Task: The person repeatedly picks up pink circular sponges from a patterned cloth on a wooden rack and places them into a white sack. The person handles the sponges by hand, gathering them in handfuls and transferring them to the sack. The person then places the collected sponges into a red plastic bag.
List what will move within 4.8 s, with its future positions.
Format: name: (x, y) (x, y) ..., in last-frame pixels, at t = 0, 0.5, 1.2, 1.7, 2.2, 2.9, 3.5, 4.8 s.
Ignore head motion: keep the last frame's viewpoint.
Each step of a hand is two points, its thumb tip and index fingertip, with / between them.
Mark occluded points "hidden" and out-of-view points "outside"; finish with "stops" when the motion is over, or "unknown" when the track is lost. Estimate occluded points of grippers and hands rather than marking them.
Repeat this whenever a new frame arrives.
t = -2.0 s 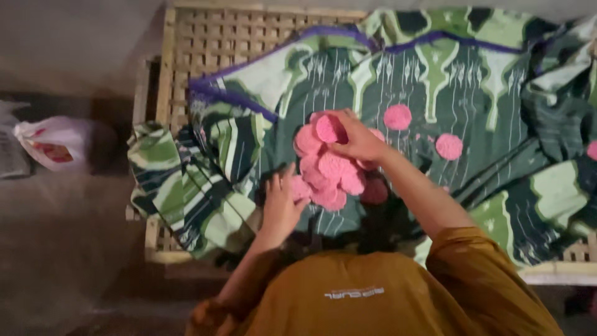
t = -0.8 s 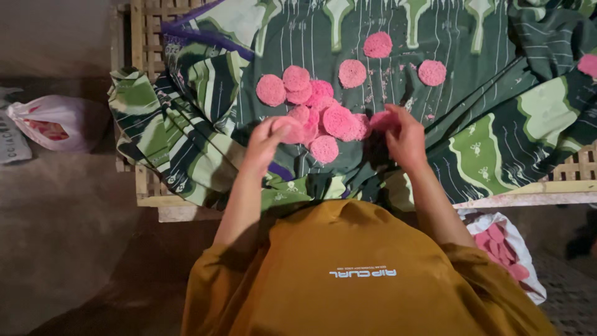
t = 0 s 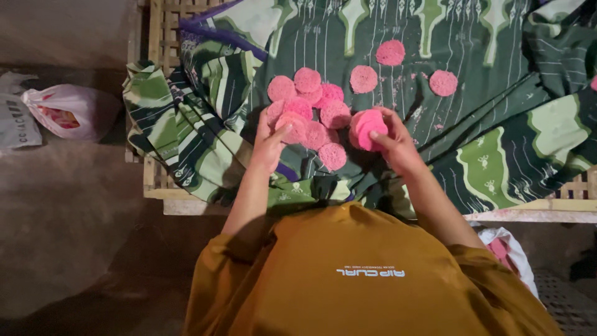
bunch of pink round sponges: (292, 121) (301, 134) (309, 134) (309, 136) (301, 124) (290, 106) (212, 117) (211, 115)
left hand: (290, 128)/(280, 104) (290, 112)/(307, 111) (291, 121)/(305, 107) (297, 126)/(308, 115) (301, 120)/(302, 111) (269, 101)/(275, 86) (211, 120)/(183, 96) (211, 107)/(203, 91)
right hand: (370, 134)/(373, 113) (376, 123)/(377, 109) (388, 104)/(393, 89) (328, 141)/(329, 120) (388, 110)/(390, 94) (340, 99)/(335, 79) (297, 109)/(292, 89) (278, 99)/(276, 87)

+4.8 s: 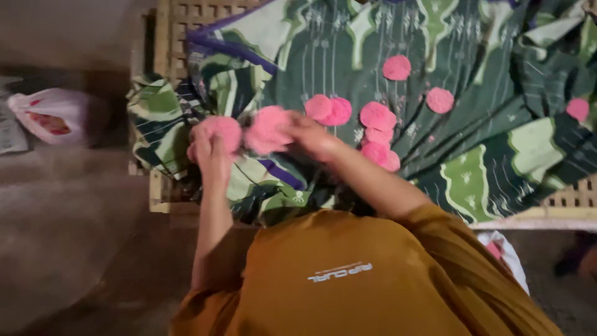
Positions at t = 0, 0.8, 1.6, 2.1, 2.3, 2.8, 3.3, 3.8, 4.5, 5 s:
bunch of pink round sponges: (217, 136) (243, 139) stops
pink round sponge: (396, 68) (396, 68) (396, 68) (396, 68) (396, 68) (396, 68) (396, 68) (396, 68) (396, 68) (374, 88)
pink round sponge: (439, 100) (439, 100) (439, 100) (439, 100) (439, 100) (456, 100) (426, 106) (394, 117) hidden hidden
left hand: (222, 137)/(214, 120) (347, 168)/(351, 142) (269, 157)/(260, 134) (331, 139)/(334, 111) (340, 121)/(350, 92) (354, 98)/(354, 97) (356, 127)/(358, 97) (345, 134)/(349, 104) (336, 178)/(346, 154) (360, 191)/(372, 160)
right hand: (289, 128)/(286, 115) (380, 147)/(392, 119) (347, 140)/(327, 137) (406, 168)/(405, 148) (406, 172)/(412, 157) (451, 106)/(469, 88) (433, 104)/(428, 94) (406, 112)/(395, 105) (355, 129)/(357, 101) (392, 98)/(398, 83)

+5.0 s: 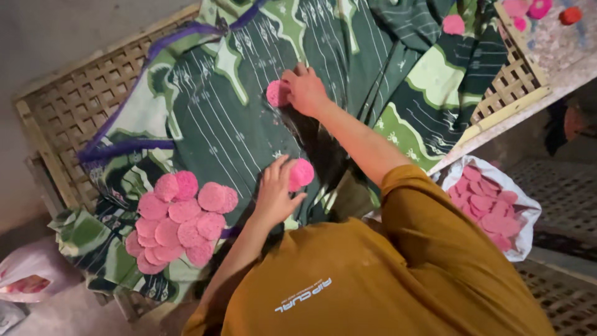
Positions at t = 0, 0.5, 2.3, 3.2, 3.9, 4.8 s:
green patterned cloth: (298, 135) (298, 135) (333, 83) (261, 102) (297, 104) (266, 109)
pink round sponge: (278, 93) (307, 113) hidden hidden hidden hidden
left hand: (300, 195)/(293, 165) (268, 153)/(282, 133) (250, 144)/(267, 126) (243, 140)/(256, 121) (249, 169)/(258, 147) (181, 215)/(162, 205)
right hand: (289, 98)/(285, 83) (315, 111)/(310, 99) (380, 16)/(372, 2) (319, 120)/(312, 104) (448, 6)/outside (203, 197)/(189, 179)

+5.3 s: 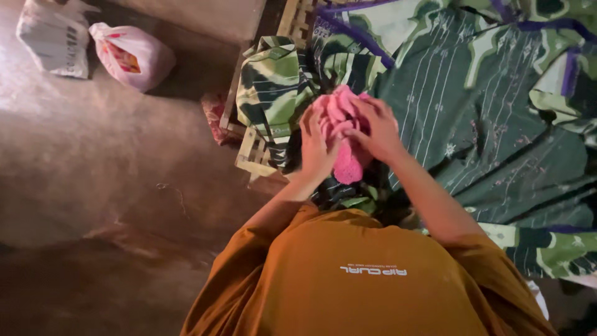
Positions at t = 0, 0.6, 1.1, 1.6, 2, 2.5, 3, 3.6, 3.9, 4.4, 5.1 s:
green patterned cloth: (466, 135) (466, 135) (471, 153) (473, 143) stops
bunch of pink round sponges: (343, 117) (371, 128) (394, 137) (381, 133) (376, 130) (365, 131) (362, 136) (344, 88) (353, 97) (355, 109) (360, 120)
left hand: (337, 135)/(319, 108) (373, 137)/(359, 101) (335, 137)/(332, 131) (376, 140)/(350, 104) (375, 134)/(353, 94) (361, 140)/(354, 98) (360, 137)/(361, 126) (349, 101)/(343, 85) (353, 99)/(344, 77) (351, 119)/(343, 90) (369, 128)/(363, 99)
right hand: (346, 136)/(354, 100) (369, 157)/(389, 109) (428, 231)/(428, 216) (401, 159)/(421, 101) (372, 151)/(386, 108) (346, 163)/(374, 116) (356, 159)/(372, 119) (410, 191)/(421, 153) (430, 174)/(435, 160) (402, 136)/(406, 95) (408, 140)/(414, 118)

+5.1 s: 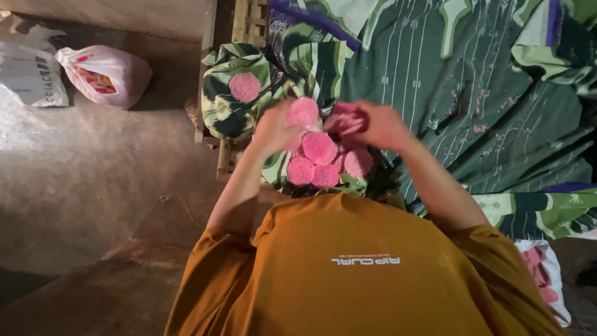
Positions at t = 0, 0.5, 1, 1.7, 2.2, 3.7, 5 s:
bunch of pink round sponges: (300, 119) (315, 155) (320, 156) (247, 93) (262, 97) (329, 105) (308, 86)
small handful of pink round sponges: (345, 121) (357, 159) (355, 167) (395, 131) (378, 137) (345, 108) (388, 150)
left hand: (307, 129)/(297, 98) (322, 173)/(320, 139) (329, 170)/(320, 123) (259, 97)/(233, 68) (277, 107)/(251, 71) (306, 95)/(323, 79) (280, 82)/(306, 66)
right hand: (349, 135)/(353, 109) (358, 173)/(358, 139) (355, 182)/(354, 143) (392, 135)/(404, 112) (373, 144)/(391, 117) (336, 125)/(368, 92) (392, 136)/(392, 125)

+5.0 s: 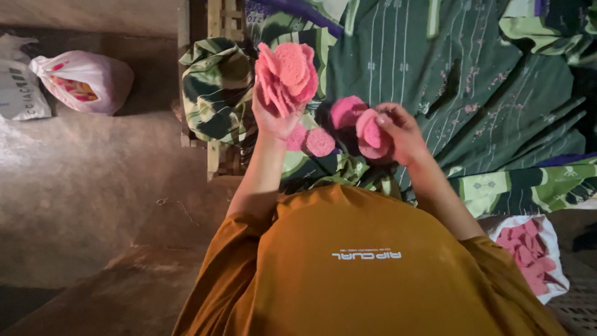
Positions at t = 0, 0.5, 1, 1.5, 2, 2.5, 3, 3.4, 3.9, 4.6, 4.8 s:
bunch of pink round sponges: (285, 77) (287, 83) (267, 99) (250, 105) (244, 109) (238, 107) (234, 104) (225, 110) (236, 107) (259, 116) (259, 118)
small handful of pink round sponges: (373, 133) (386, 135) (378, 163) (312, 141) (307, 150) (298, 156) (275, 150) (321, 107) (359, 86) (308, 104) (307, 106)
left hand: (255, 75)/(281, 56) (260, 78)/(288, 57) (236, 94)/(265, 70) (216, 102)/(247, 77) (214, 100)/(243, 80) (210, 100)/(234, 79) (202, 106)/(221, 83) (194, 106)/(220, 82) (205, 101)/(235, 79) (227, 109)/(250, 87) (227, 113)/(251, 90)
right hand: (376, 119)/(375, 108) (387, 124)/(388, 109) (375, 169)/(384, 146) (314, 151)/(310, 130) (312, 161)/(307, 135) (305, 173)/(293, 144) (280, 160)/(268, 135) (323, 123)/(321, 96) (358, 86)/(356, 67) (308, 115)/(314, 92) (304, 117)/(310, 93)

